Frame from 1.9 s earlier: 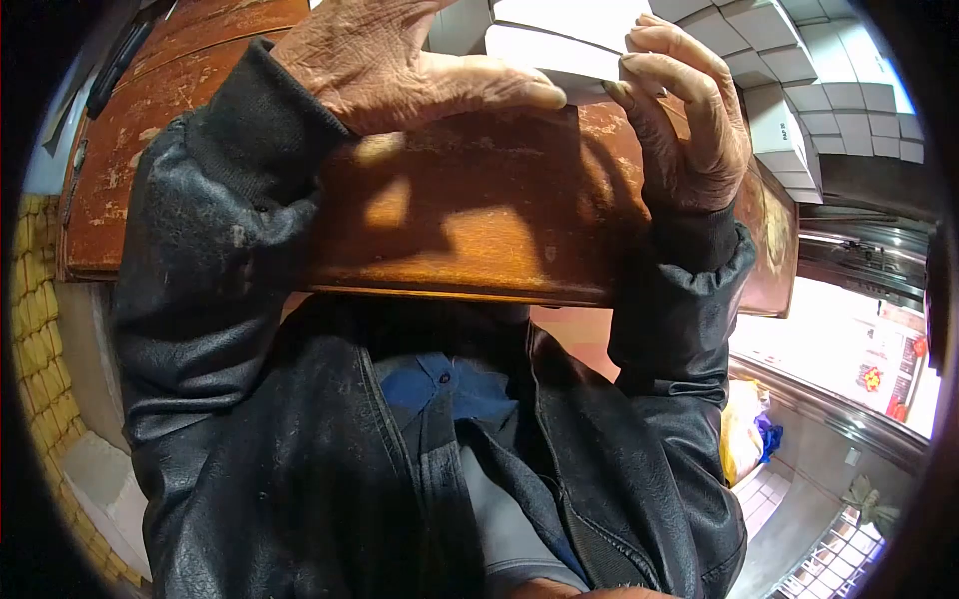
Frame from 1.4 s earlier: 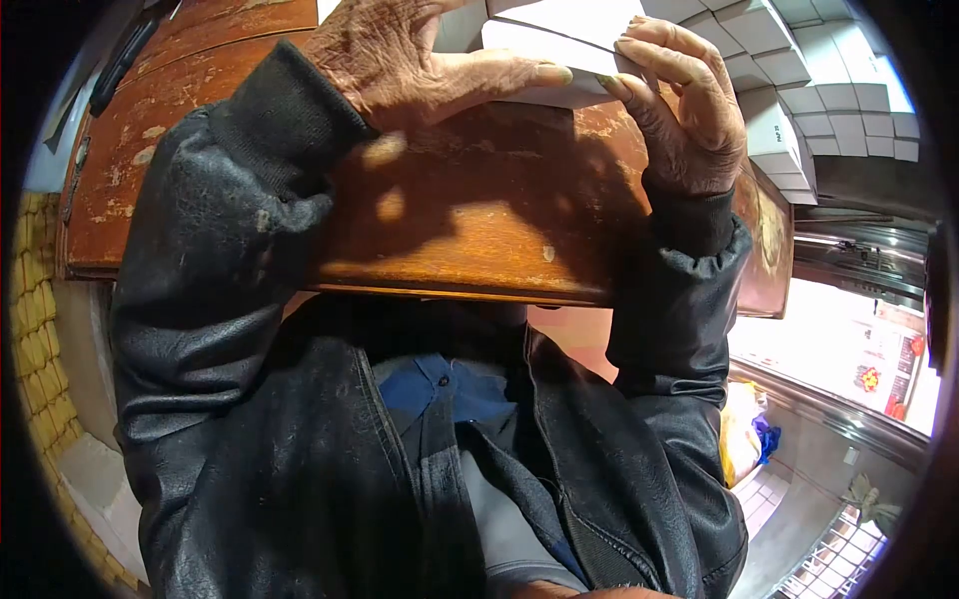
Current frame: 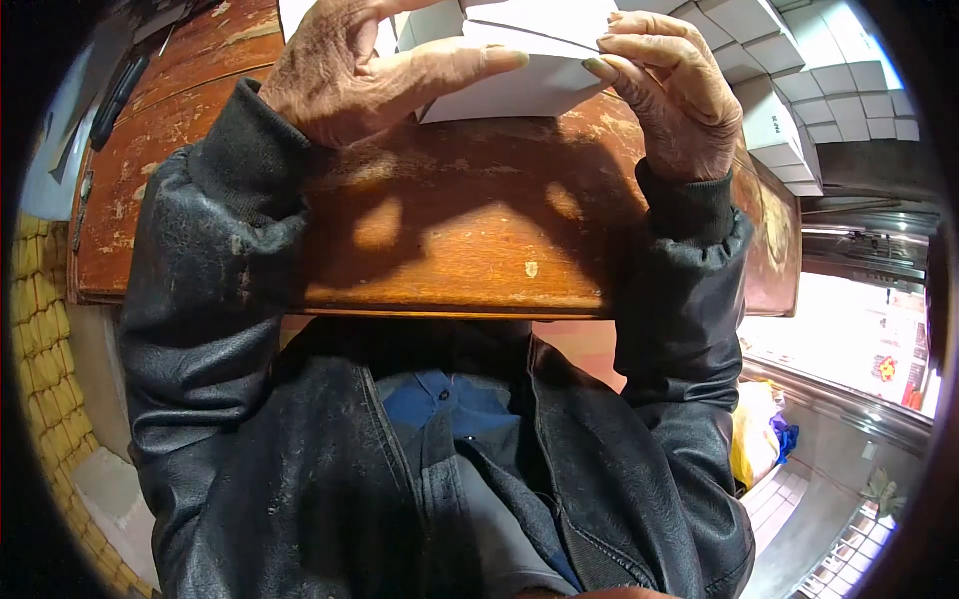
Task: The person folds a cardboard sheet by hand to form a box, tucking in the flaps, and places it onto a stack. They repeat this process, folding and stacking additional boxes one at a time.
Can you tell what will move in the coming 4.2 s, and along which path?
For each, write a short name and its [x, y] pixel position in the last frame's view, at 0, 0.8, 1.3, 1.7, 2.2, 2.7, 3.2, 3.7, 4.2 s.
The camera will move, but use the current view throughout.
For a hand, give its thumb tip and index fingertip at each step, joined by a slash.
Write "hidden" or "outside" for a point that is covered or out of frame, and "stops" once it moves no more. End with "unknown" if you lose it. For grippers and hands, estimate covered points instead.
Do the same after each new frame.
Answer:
white cardboard box: [517, 52] [518, 45] [553, 36] [578, 52] [588, 65] [601, 84] [591, 84] [603, 87] [607, 112]
left hand: [488, 80]/outside [496, 71]/outside [481, 90]/outside [502, 152]/outside [501, 130]/outside [485, 131]/outside [491, 169]/[555, 42] [515, 178]/[523, 30] [516, 109]/[522, 7]
right hand: [593, 79]/[618, 46] [612, 61]/[623, 26] [650, 37]/[620, 27] [658, 60]/[617, 14] [622, 178]/outside [757, 172]/[707, 19] [773, 186]/[742, 13] [698, 128]/[702, 56] [726, 121]/[708, 64]

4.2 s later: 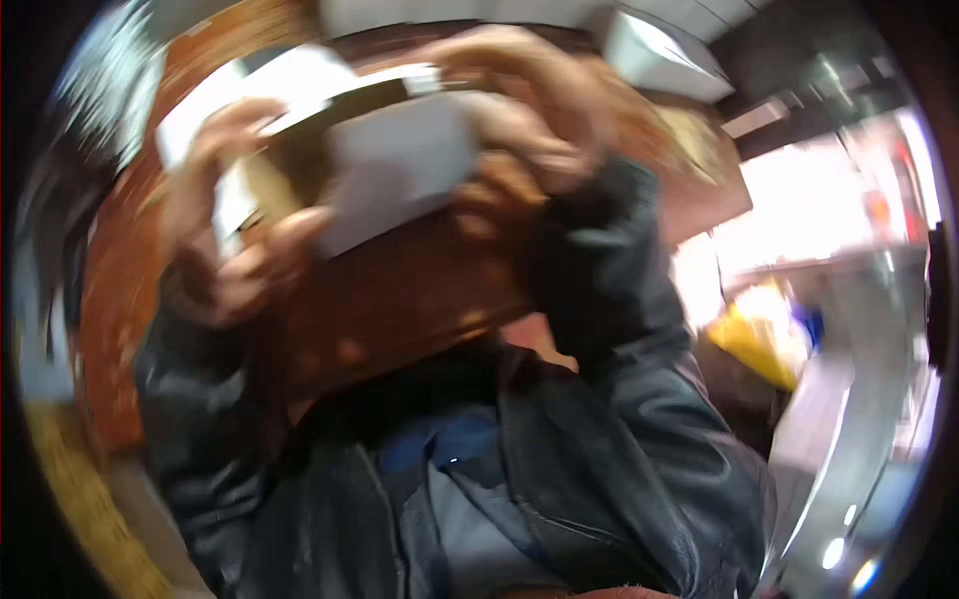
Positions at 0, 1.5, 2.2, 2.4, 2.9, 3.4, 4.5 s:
white cardboard box: [367, 168] [397, 174] [396, 177] [362, 179] [340, 179] [344, 178] [351, 171]
left hand: [309, 205]/[266, 135] [296, 206]/[312, 128] [299, 204]/[312, 145] [244, 192]/[256, 139] [241, 198]/[241, 151] [269, 183]/[270, 126] [294, 180]/[306, 131]
right hand: [488, 95]/[445, 56] [434, 141]/[412, 69] [459, 182]/[443, 133] [423, 181]/[422, 131] [390, 196]/[384, 127] [362, 166]/[370, 111] [362, 248]/[352, 158]

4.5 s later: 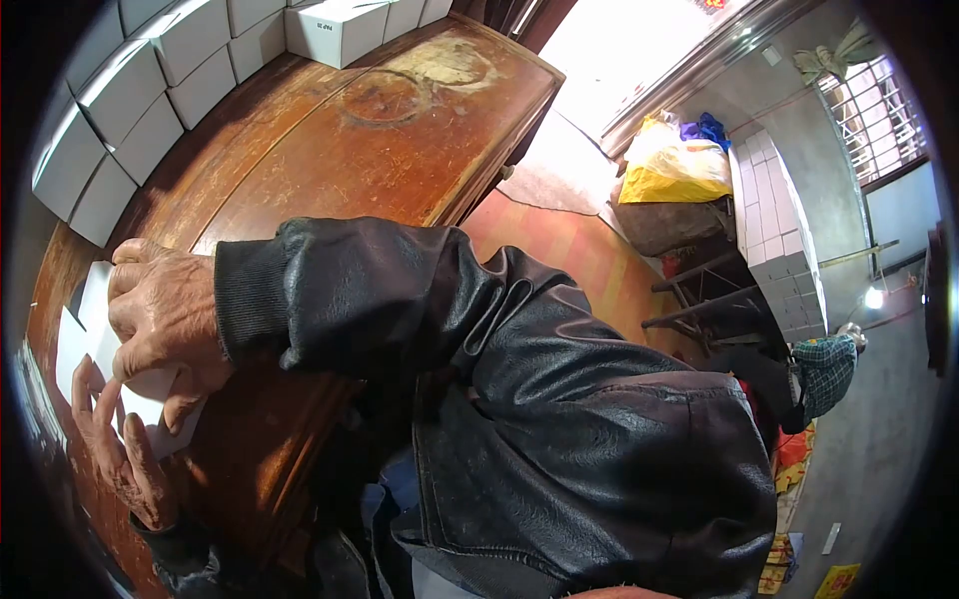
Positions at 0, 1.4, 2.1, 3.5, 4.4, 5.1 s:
white cardboard box: [147, 382] [144, 391] [134, 366] hidden hidden outside
left hand: [126, 418]/[111, 374] [119, 415]/[115, 373] [118, 411]/[93, 367] [87, 390]/[94, 357] [83, 382]/[97, 355] [107, 379]/[116, 353]
right hand: [186, 430]/[137, 377] [174, 431]/[152, 373] [143, 334]/[111, 273] [211, 414]/[107, 345] outside outside

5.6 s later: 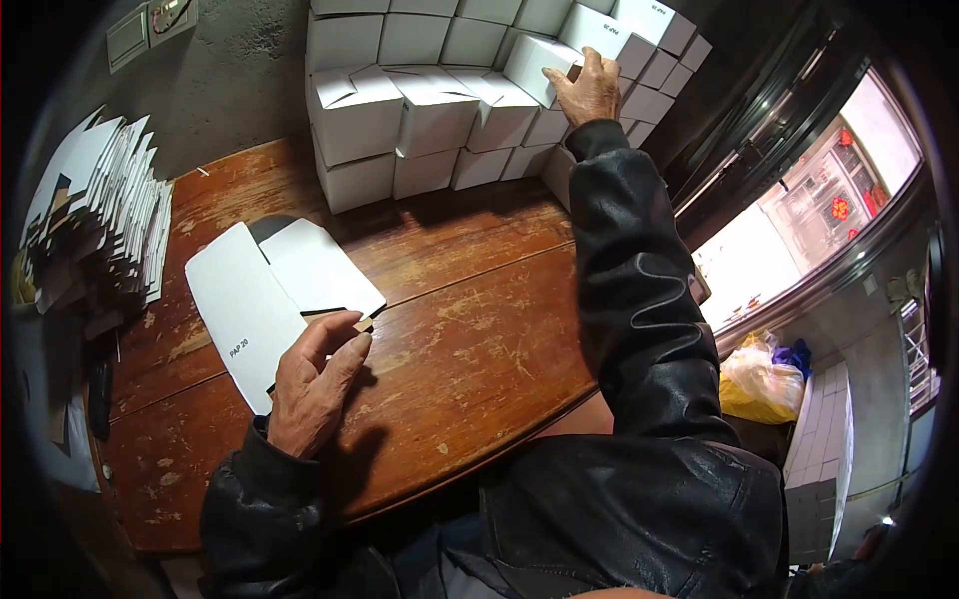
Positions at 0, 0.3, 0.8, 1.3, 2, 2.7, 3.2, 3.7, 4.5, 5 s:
white cardboard box blank marked PAP 20: [277, 294] [277, 294] [277, 294] [272, 311] [307, 326] [308, 332] [313, 327] [314, 334] [324, 338] [328, 328]
left hand: [363, 340]/[362, 321] [365, 342]/[363, 323] [366, 348]/[368, 329] [207, 312]/[185, 324] [236, 301]/[225, 296] [251, 311]/[214, 302] [240, 307]/[218, 310] [239, 313]/[262, 273] [334, 413]/[206, 220] [323, 363]/[254, 240]
right hand: [543, 73]/[585, 51] [541, 73]/[574, 49] [529, 93]/[556, 73] [346, 268]/[360, 265] [341, 286]/[337, 279] [358, 281]/[364, 275] [367, 260]/[369, 254] [346, 272]/[345, 224] [361, 362]/[322, 303] [343, 332]/[386, 180]

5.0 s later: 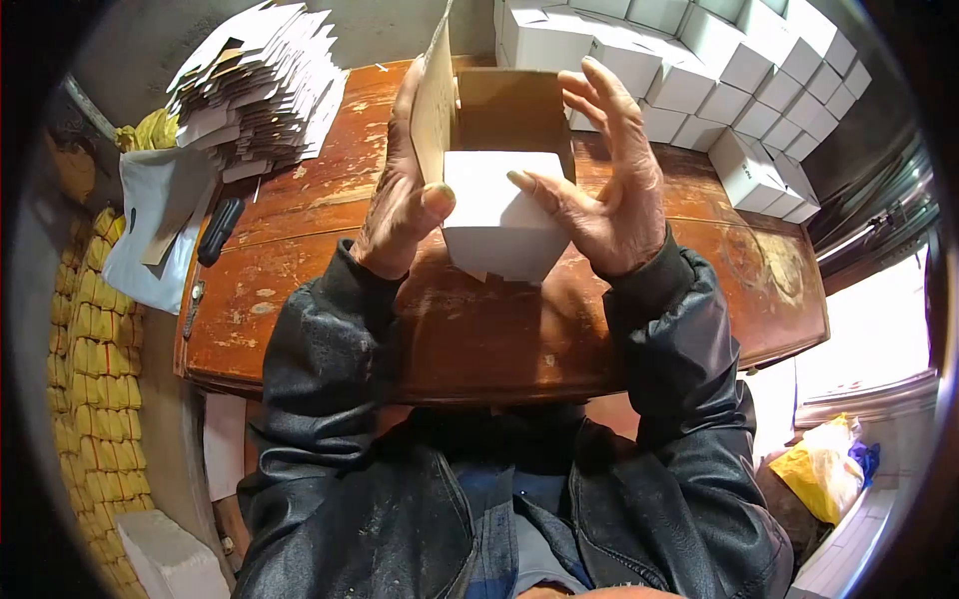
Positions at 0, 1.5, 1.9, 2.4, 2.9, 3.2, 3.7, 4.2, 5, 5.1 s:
white cardboard box blank marked PAP 20: [503, 172] [507, 237] [497, 221] [500, 226] [491, 218] [499, 222] [502, 224] [500, 229] [501, 236] [506, 239]
left hand: [494, 186]/[448, 94] [464, 162]/[474, 153] [420, 162]/[431, 158] [401, 157]/[432, 175] [404, 165]/[405, 133] [435, 185]/[424, 147] [445, 179]/[436, 143] [456, 180]/[449, 144] [439, 163]/[464, 157] [447, 162]/[468, 163]
right hand: [514, 185]/[587, 64] [527, 160]/[543, 121] [525, 144]/[554, 130] [558, 123]/[553, 129] [536, 143]/[543, 122] [531, 149]/[537, 130] [531, 139]/[535, 145] [510, 146]/[523, 148] [526, 153]/[508, 155] [526, 161]/[513, 156]

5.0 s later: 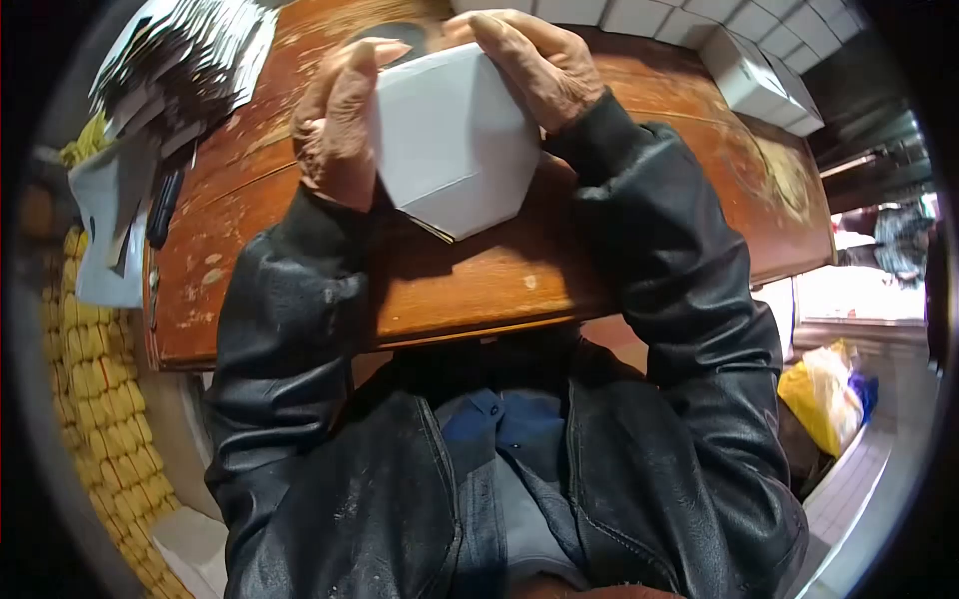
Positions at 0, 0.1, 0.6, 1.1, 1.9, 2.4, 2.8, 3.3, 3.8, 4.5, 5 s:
white cardboard box blank marked PAP 20: [453, 138] [458, 140] [462, 123] [470, 144] [472, 83] [463, 86] [461, 81] [459, 86] [462, 82] [465, 80] [460, 92]
left hand: [355, 59]/[394, 51] [364, 54]/[398, 55] [366, 51]/[400, 37] [399, 78]/[388, 59] [379, 41]/[390, 26] [399, 40]/[392, 14] [369, 41]/[386, 30] [389, 44]/[385, 30] [409, 49]/[387, 11] [392, 25]/outside [381, 14]/outside
right hand: [473, 30]/[453, 40] [473, 39]/[458, 40] [498, 33]/[477, 22] [505, 15]/[487, 65] outside/[520, 17] [541, 2]/[497, 10] [508, 31]/outside [499, 47]/outside [525, 46]/[514, 5] [521, 52]/[511, 14] [480, 64]/[488, 25]

